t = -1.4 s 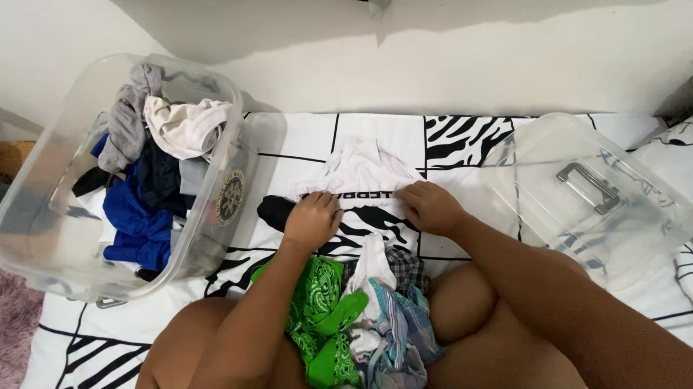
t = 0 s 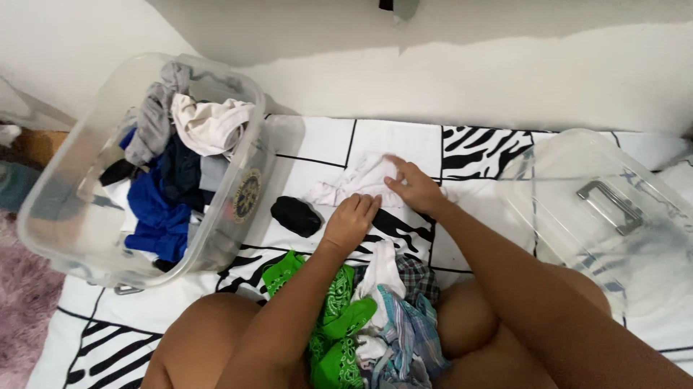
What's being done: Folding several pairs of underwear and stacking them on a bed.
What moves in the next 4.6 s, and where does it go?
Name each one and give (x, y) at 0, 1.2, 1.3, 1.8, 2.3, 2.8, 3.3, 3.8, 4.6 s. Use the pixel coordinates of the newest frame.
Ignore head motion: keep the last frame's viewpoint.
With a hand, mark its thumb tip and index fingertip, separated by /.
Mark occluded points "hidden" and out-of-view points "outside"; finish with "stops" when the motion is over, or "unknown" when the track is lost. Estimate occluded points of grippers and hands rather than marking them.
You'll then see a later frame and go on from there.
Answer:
white underwear with lettered waistband: (362, 182) (390, 185) (388, 184) (387, 182) (385, 189) (391, 193) (387, 192) (392, 192) (366, 185)
left hand: (369, 215)/(374, 198) (379, 181)/(371, 171) (380, 180)/(369, 173) (373, 187)/(371, 184) (371, 186)/(363, 178) (374, 182)/(363, 179) (379, 204)/(378, 193) (381, 188)/(374, 186) (382, 201)/(384, 194)
right hand: (387, 180)/(392, 158) (405, 186)/(422, 183) (396, 195)/(402, 191) (396, 188)/(397, 188) (392, 198)/(398, 191) (416, 200)/(413, 190) (401, 213)/(400, 193) (405, 193)/(407, 193) (397, 196)/(392, 201)

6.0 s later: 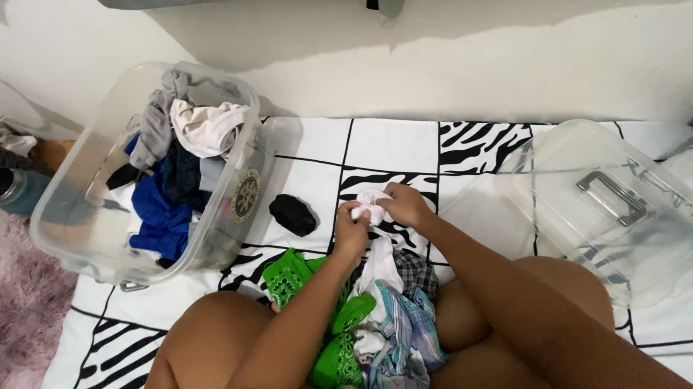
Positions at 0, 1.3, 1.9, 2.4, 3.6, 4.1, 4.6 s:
white underwear with lettered waistband: (370, 206) (354, 189) (361, 187) (360, 191) (359, 199) (388, 199) (372, 207)
left hand: (371, 213)/(361, 206) (353, 190)/(356, 186) (362, 186)/(355, 182) (367, 189)/(361, 184) (352, 201)/(328, 191) (378, 194)/(368, 188) (354, 201)/(363, 191)
right hand: (377, 202)/(384, 200) (366, 203)/(369, 204) (375, 186)/(373, 192) (381, 191)/(379, 180) (360, 200)/(370, 185) (409, 170)/(392, 180) (395, 179)/(369, 189)

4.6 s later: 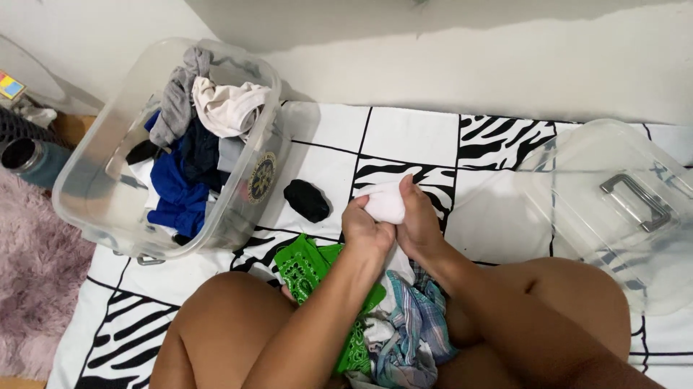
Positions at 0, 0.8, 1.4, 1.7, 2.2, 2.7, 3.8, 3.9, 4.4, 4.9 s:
white underwear with lettered waistband: (384, 202) (374, 201) (409, 199) (416, 193) (384, 194) (389, 188) (411, 203) (394, 197) (377, 189) (404, 192)
left hand: (366, 195)/(375, 185) (350, 193)/(356, 186) (385, 183)/(402, 182) (392, 195)/(390, 187) (359, 183)/(358, 173) (377, 182)/(357, 172) (392, 195)/(405, 188) (370, 189)/(381, 180) (362, 184)/(341, 175) (376, 185)/(375, 179)
right hand: (411, 175)/(383, 184) (402, 186)/(387, 190) (428, 172)/(421, 186) (438, 172)/(434, 181) (375, 206)/(392, 195) (414, 182)/(396, 186) (431, 183)/(426, 197) (392, 206)/(404, 205) (402, 179)/(392, 179) (442, 168)/(419, 174)

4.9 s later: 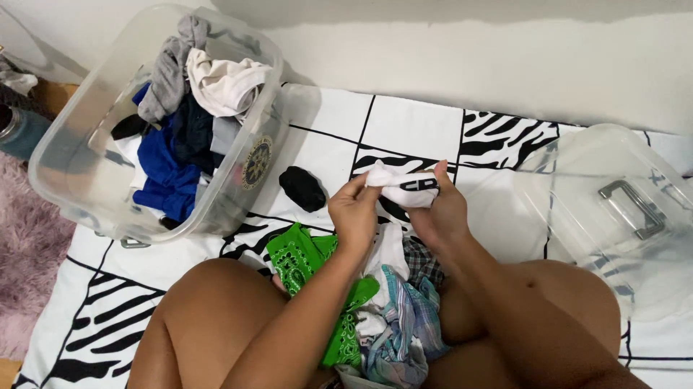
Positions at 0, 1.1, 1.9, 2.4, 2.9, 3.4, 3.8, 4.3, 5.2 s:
white underwear with lettered waistband: (405, 187) (374, 201) (377, 198) (382, 203) (324, 165) (318, 162) stops
off-white underwear with lettered waistband: (227, 83) (227, 83) (227, 83) (227, 83) (250, 87) (404, 138) (399, 172) (392, 167) (407, 193)
left hand: (377, 179)/(376, 172) (345, 188)/(357, 189) (345, 181)/(354, 189) (368, 176)/(371, 183) (250, 85)/(226, 80) (348, 132)/(349, 111) (375, 190)/(375, 189) (386, 163)/(375, 164) (307, 179)/(307, 159)
right hand: (444, 164)/(420, 170) (379, 203)/(390, 194) (402, 189)/(389, 195) (395, 187)/(399, 193) (337, 190)/(341, 179) (442, 151)/(436, 131) (440, 194)/(451, 186) (390, 230)/(395, 223) (493, 178)/(489, 177)

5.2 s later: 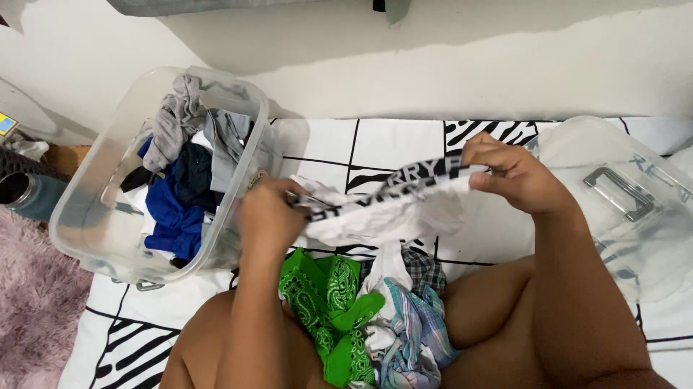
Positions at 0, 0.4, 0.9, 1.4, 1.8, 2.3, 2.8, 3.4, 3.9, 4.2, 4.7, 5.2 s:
off-white underwear with lettered waistband: (388, 212) (384, 211) (389, 184) (419, 187) (433, 217) (409, 140) (402, 170) (394, 172) (394, 169) (393, 173) (396, 171) (392, 167)
left hand: (296, 208)/(294, 190) (381, 201)/(377, 187) (296, 195)/(299, 167) (310, 206)/(328, 200) (310, 225)/(303, 215) (324, 170)/(331, 164) (344, 206)/(342, 206) (369, 221)/(374, 205) (370, 199)/(368, 195) (378, 215)/(380, 207) (381, 202)/(380, 199) (381, 210)/(392, 196)
right hand: (466, 189)/(463, 188) (387, 214)/(393, 197) (500, 151)/(500, 146) (511, 149)/(491, 143) (555, 177)/(565, 179) (492, 156)/(495, 147) (478, 192)/(479, 191) (457, 196)/(447, 190) (438, 197)/(437, 186) (437, 206)/(422, 195) (431, 193)/(430, 193) (415, 195)/(417, 191)

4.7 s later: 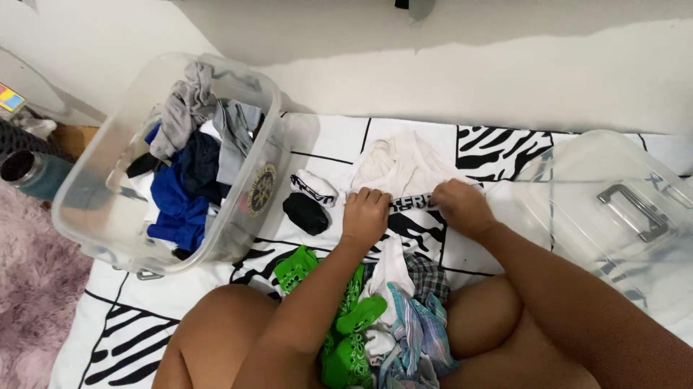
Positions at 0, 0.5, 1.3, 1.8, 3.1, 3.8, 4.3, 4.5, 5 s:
left hand: (387, 205)/(387, 203) (387, 213)/(399, 200) (385, 198)/(382, 196) (391, 206)/(393, 199) (398, 198)/(396, 187) (398, 185)/(390, 173) (403, 182)/(394, 177) (407, 176)/(395, 170) (401, 182)/(390, 172)
right hand: (438, 199)/(438, 199) (422, 200)/(424, 196) (425, 194)/(429, 193) (425, 185)/(444, 171) (417, 197)/(414, 189) (414, 196)/(414, 192) (413, 189)/(417, 186) (420, 182)/(430, 177) (420, 175)/(404, 178)

